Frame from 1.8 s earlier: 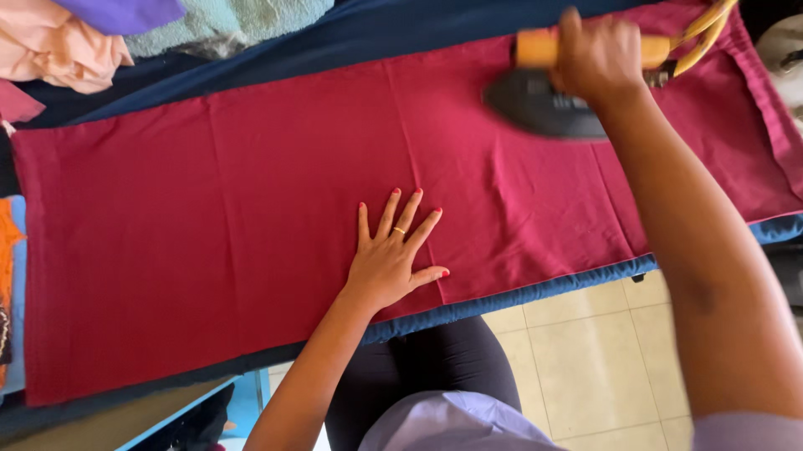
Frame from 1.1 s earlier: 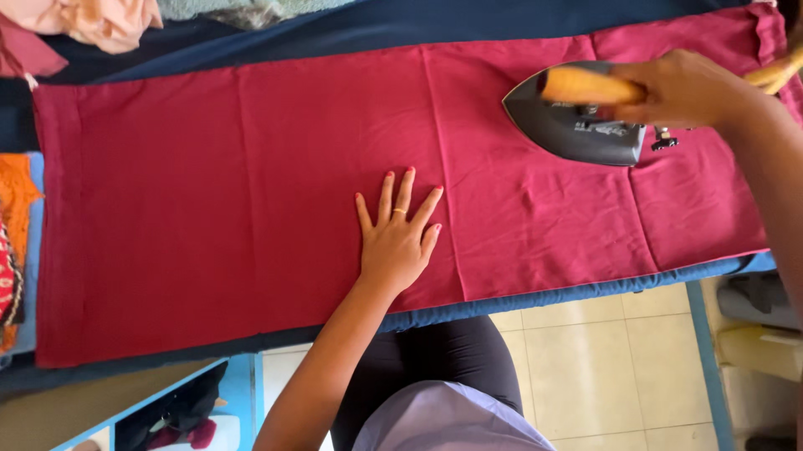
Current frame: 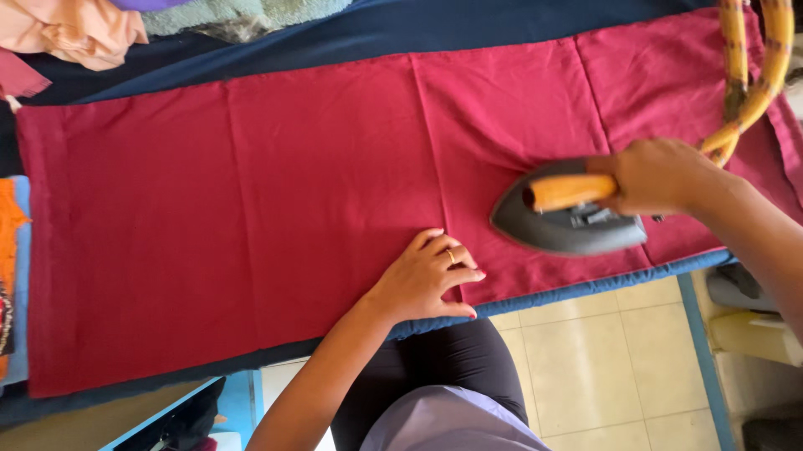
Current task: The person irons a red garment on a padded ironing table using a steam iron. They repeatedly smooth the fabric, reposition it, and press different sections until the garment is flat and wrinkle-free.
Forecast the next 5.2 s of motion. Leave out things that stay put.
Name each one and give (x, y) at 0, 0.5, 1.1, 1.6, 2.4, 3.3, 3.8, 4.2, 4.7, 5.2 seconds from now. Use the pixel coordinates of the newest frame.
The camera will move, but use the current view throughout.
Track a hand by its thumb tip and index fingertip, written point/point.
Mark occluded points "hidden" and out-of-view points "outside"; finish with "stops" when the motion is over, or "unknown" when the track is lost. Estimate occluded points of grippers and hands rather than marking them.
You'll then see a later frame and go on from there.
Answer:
steam iron with wooden handle: (571, 207) (571, 69) (563, 72) (584, 220) (498, 81) (601, 170) (572, 189) (545, 206) (475, 91) (474, 190)
left hand: (472, 313)/(476, 278) (475, 303)/(461, 297) (583, 288)/(576, 284) (413, 217)/(407, 177) (395, 203)/(388, 166) (459, 191)/(441, 149) (459, 193)/(442, 150) (423, 186)/(416, 139) (364, 213)/(338, 172) (265, 242)/(236, 205)
right hand: (604, 201)/(598, 177) (578, 34)/(581, 29) (574, 42)/(585, 54) (615, 227)/(609, 207) (505, 52)/(512, 31) (628, 149)/(635, 132) unknown

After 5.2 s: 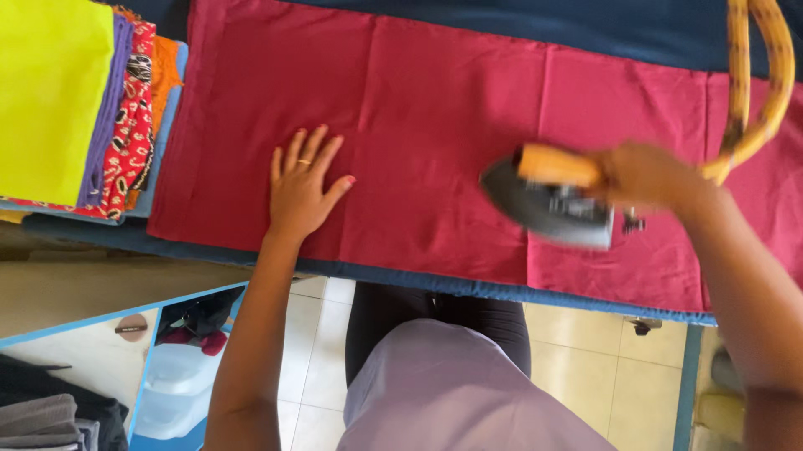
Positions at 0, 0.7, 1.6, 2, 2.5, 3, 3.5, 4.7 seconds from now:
steam iron with wooden handle: (556, 193) (486, 72) (412, 189) (375, 52) (311, 56) (308, 86) (298, 114) (428, 130)
left hand: (354, 180)/(339, 139) (339, 160)/(325, 128) (330, 158)/(306, 125) (248, 175)/(225, 151) (240, 174)/(231, 157) (185, 196)/(182, 171) (172, 203)/(188, 173) (335, 160)/(316, 121)
right hand: (582, 196)/(578, 172) (490, 32)/(527, 25) (429, 176)/(437, 155) (373, 19)/outside (294, 18)/outside (309, 60)/(295, 32) (307, 86)/(301, 62) (446, 97)/(450, 79)

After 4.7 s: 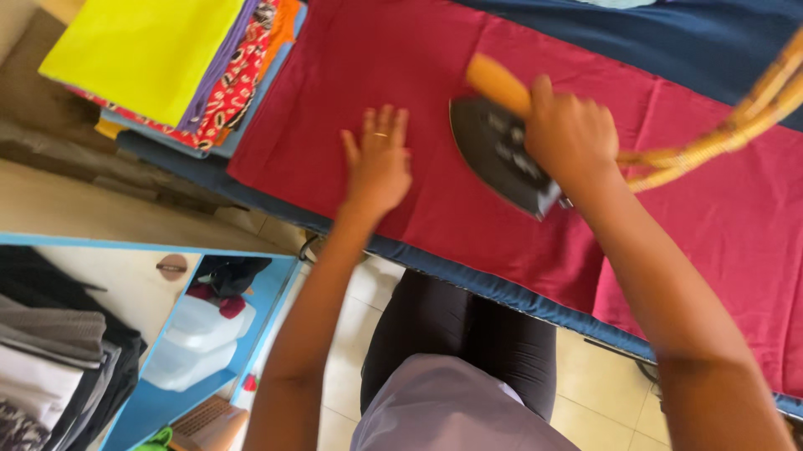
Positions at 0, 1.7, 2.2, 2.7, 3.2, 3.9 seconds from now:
steam iron with wooden handle: (508, 144) hidden (678, 257) (718, 263) (765, 190) outside
left hand: (403, 154)/(395, 112) (413, 154)/(404, 118) (438, 165)/(424, 131) (626, 196)/(621, 153) (604, 188)/(614, 155) (670, 259)/(705, 222)

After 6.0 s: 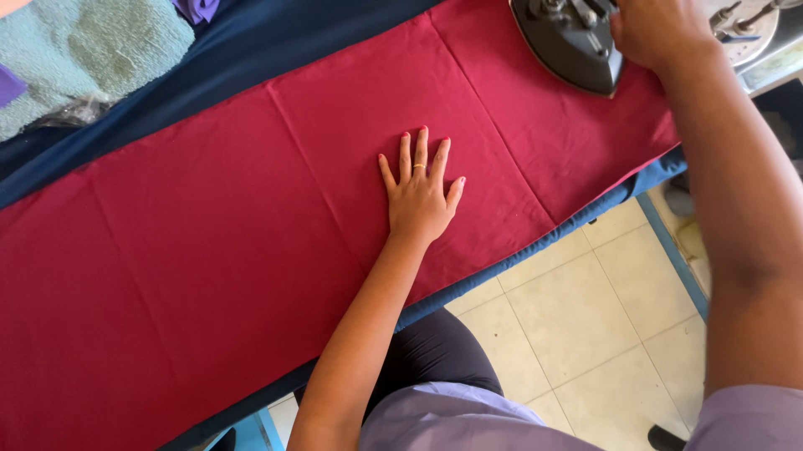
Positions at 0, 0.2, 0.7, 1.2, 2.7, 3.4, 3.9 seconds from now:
steam iron with wooden handle: (577, 31) (593, 81) (596, 107) (579, 136) (441, 57) (436, 189) (351, 67)
left hand: (461, 180)/(444, 138) (462, 181)/(444, 138) (464, 177)/(448, 137) (481, 196)/(459, 142) (313, 195)/(306, 167) (324, 192)/(309, 159) (318, 188)/(290, 152)
right hand: (609, 11)/(620, 7) (640, 86)/(656, 13) (625, 113)/(672, 48) (601, 139)/(632, 64) (438, 32)/(427, 7) (440, 179)/(449, 144) (320, 13)/(365, 9)

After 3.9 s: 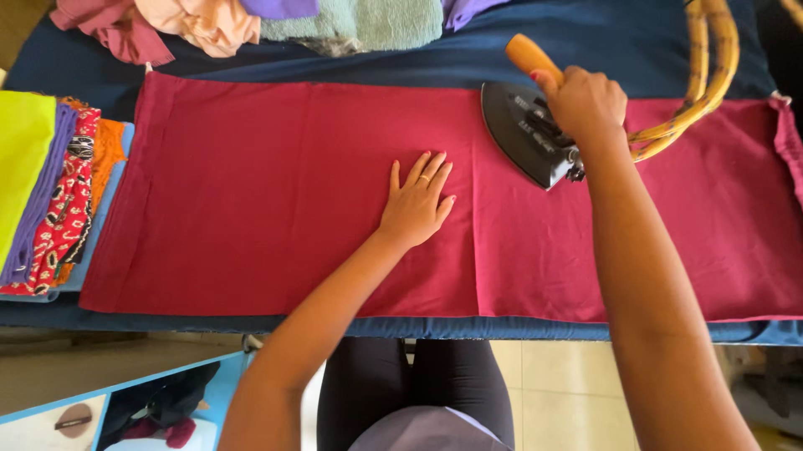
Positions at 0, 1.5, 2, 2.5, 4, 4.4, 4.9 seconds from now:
steam iron with wooden handle: (531, 123) (473, 187) (411, 107) (319, 135) (233, 116) (230, 216) (360, 222)
left hand: (452, 200)/(447, 162) (239, 178)/(222, 144) (238, 175)/(221, 147) (242, 175)/(221, 145) (164, 229)/(157, 215) (73, 251)/(101, 218) (202, 237)/(198, 205)
right hand: (537, 74)/(568, 87) (477, 166)/(505, 150) (399, 79)/(431, 69) (300, 107)/(339, 92) (197, 87)/(226, 62) (205, 207)/(221, 172) (362, 208)/(382, 176)

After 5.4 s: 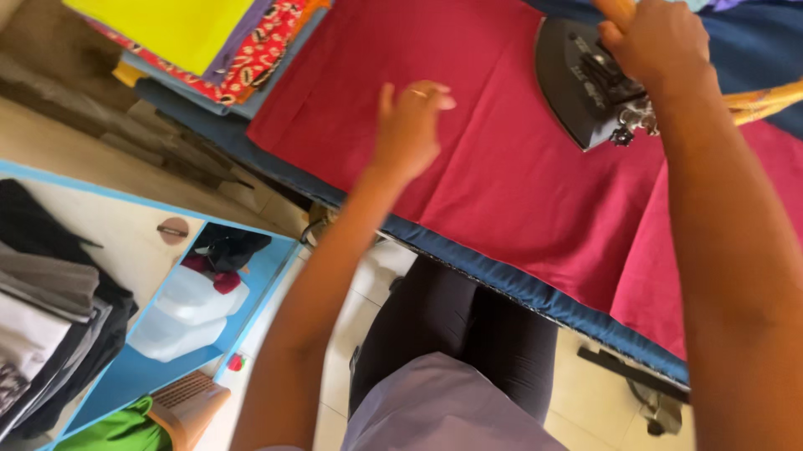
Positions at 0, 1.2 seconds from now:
steam iron with wooden handle: (590, 75) (726, 149)
left hand: (430, 123)/(445, 100) (458, 168)/(454, 124)
right hand: (600, 26)/(640, 22) (770, 111)/(786, 120)

